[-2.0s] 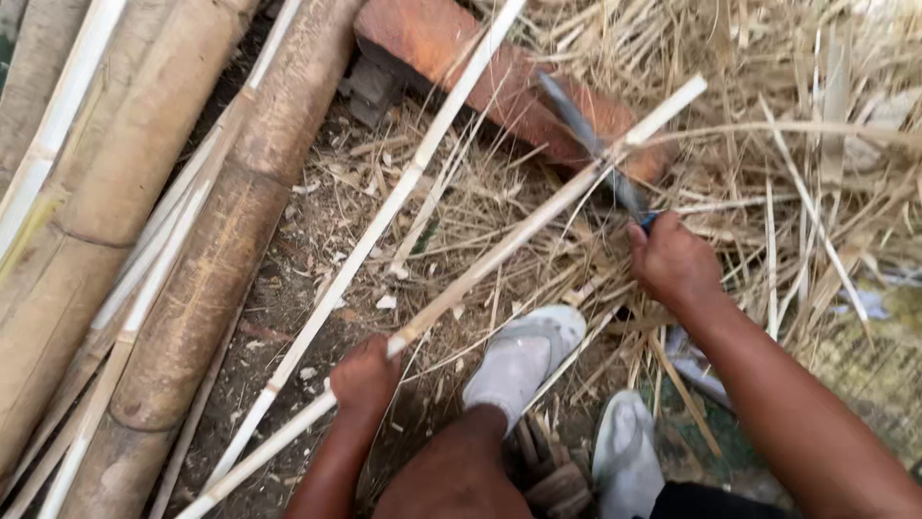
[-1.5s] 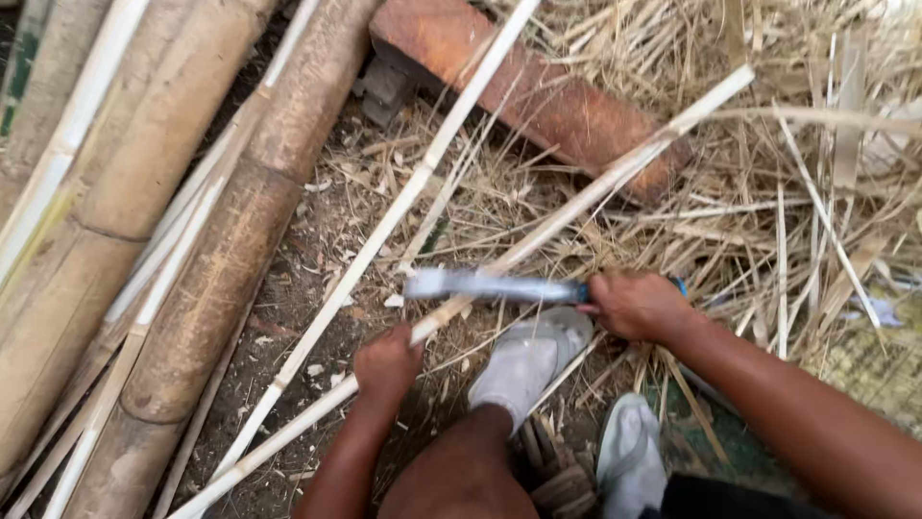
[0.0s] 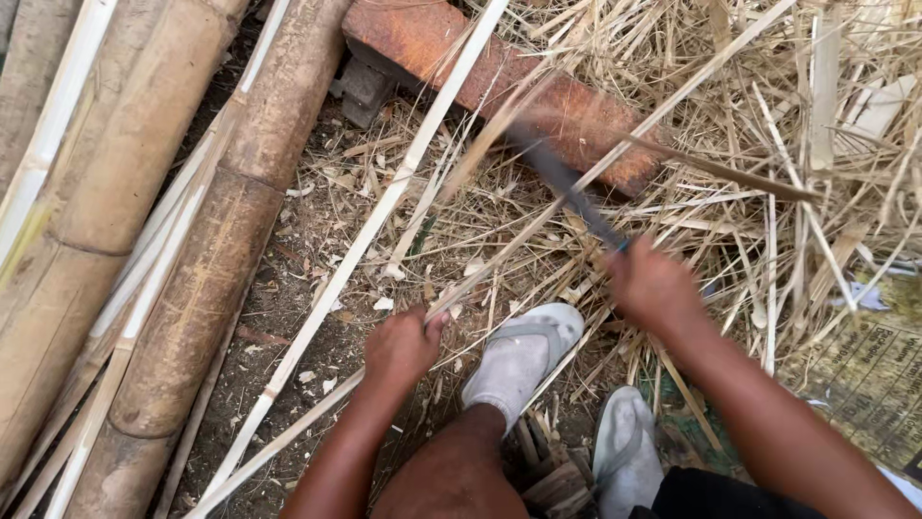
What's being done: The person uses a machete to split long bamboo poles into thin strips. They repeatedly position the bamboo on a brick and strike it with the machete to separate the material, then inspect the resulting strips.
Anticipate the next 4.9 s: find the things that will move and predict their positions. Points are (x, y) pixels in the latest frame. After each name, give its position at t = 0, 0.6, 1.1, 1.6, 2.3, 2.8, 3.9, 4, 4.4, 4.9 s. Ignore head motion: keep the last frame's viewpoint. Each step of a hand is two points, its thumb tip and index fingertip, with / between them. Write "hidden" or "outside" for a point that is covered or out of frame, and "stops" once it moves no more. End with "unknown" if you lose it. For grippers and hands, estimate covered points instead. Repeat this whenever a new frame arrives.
machete with dark blue handle: (573, 196) (623, 190) (898, 69) (537, 252) (661, 127) (491, 292) (689, 111) (634, 153) (486, 302) (664, 123)
long thin bamboo strip: (447, 303) (416, 322) (416, 325) (445, 288) (382, 329) (436, 289) (378, 326) (372, 328) (419, 302) (382, 341)
left hand: (442, 318)/(425, 333) (388, 355)/(373, 371) (392, 352)/(378, 357) (434, 302)/(429, 307) (365, 344)/(355, 353) (431, 308)/(418, 312) (341, 369)/(335, 362) (338, 372)/(334, 358) (418, 314)/(413, 323) (370, 363)/(364, 374)
right hand: (610, 252)/(636, 259) (658, 208)/(684, 224) (866, 137)/(878, 183) (581, 294)/(615, 300) (714, 163)/(756, 170) (544, 328)/(562, 294) (698, 168)/(729, 186) (687, 183)/(718, 196) (535, 333)/(568, 325) (684, 174)/(720, 189)

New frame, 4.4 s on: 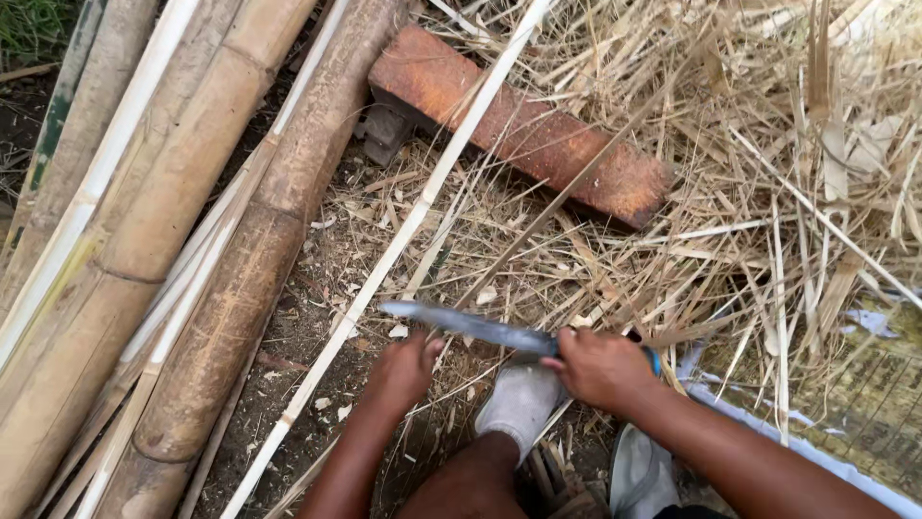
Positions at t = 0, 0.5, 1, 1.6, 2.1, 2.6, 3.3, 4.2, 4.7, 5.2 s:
machete with dark blue handle: (497, 333) (659, 161) (708, 269) (663, 341) (730, 378) (637, 322) (630, 249) (631, 254) (616, 263) (702, 235)
long thin bamboo strip: (432, 334) (398, 373) (406, 347) outside hidden hidden hidden hidden hidden hidden
left hand: (431, 345)/(427, 355) (385, 394)/(380, 405) (388, 401)/(375, 393) unknown
right hand: (545, 363)/(578, 355) (681, 207)/(719, 220) (696, 272)/(701, 283) (649, 404)/(658, 389) (695, 485)/(707, 436) (635, 402)/(646, 366) (602, 331)/(605, 324) (607, 319)/(614, 320) (590, 314)/(608, 312) (655, 352)/(652, 344)

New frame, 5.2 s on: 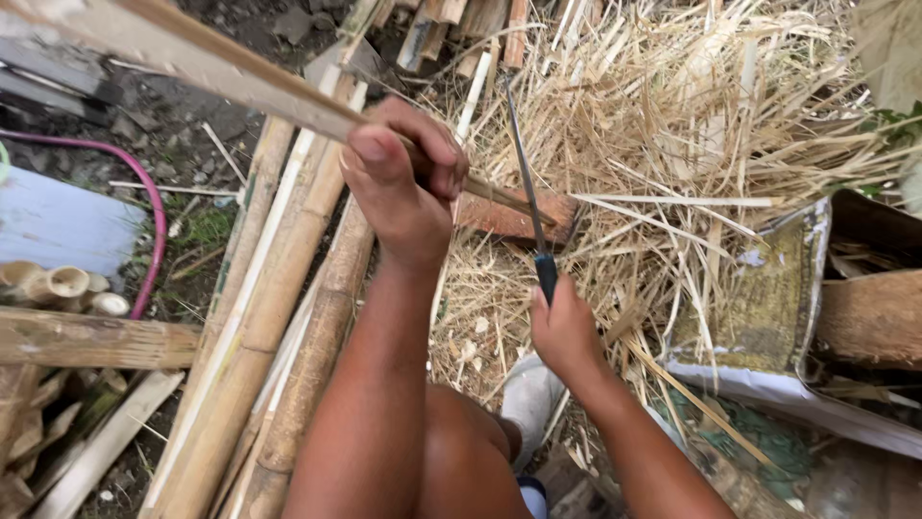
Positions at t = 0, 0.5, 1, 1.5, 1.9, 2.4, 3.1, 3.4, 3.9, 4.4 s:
machete with dark blue handle: (532, 206) (568, 256) (551, 251) (529, 194) (555, 262) (560, 269) (570, 266) (572, 259) (570, 266) (567, 236)
long thin bamboo strip: (367, 133) (390, 114) (420, 107) (407, 95) (335, 147) (274, 412) hidden hidden hidden hidden
long pale bamboo strip: (464, 127) (464, 127) (464, 127) (464, 127) (464, 127) (464, 127) (352, 293) (445, 246) (450, 236) (507, 221)
left hand: (361, 145)/(434, 156) (373, 128)/(436, 116) (439, 112)/(460, 132) (430, 91)/(446, 106) (388, 165)/(391, 165) (311, 324)/(317, 315) (385, 364)/(377, 362) (450, 274)/(427, 246) (447, 342)/(439, 335) (475, 332)/(489, 336)
right hand: (532, 290)/(542, 290) (566, 305)/(583, 306) (548, 302)/(560, 304) (524, 281)/(539, 272) (568, 318)/(585, 316) (575, 329)/(597, 327) (580, 342)/(600, 332) (581, 339)/(602, 330) (577, 337)/(595, 325) (598, 296)/(624, 280)

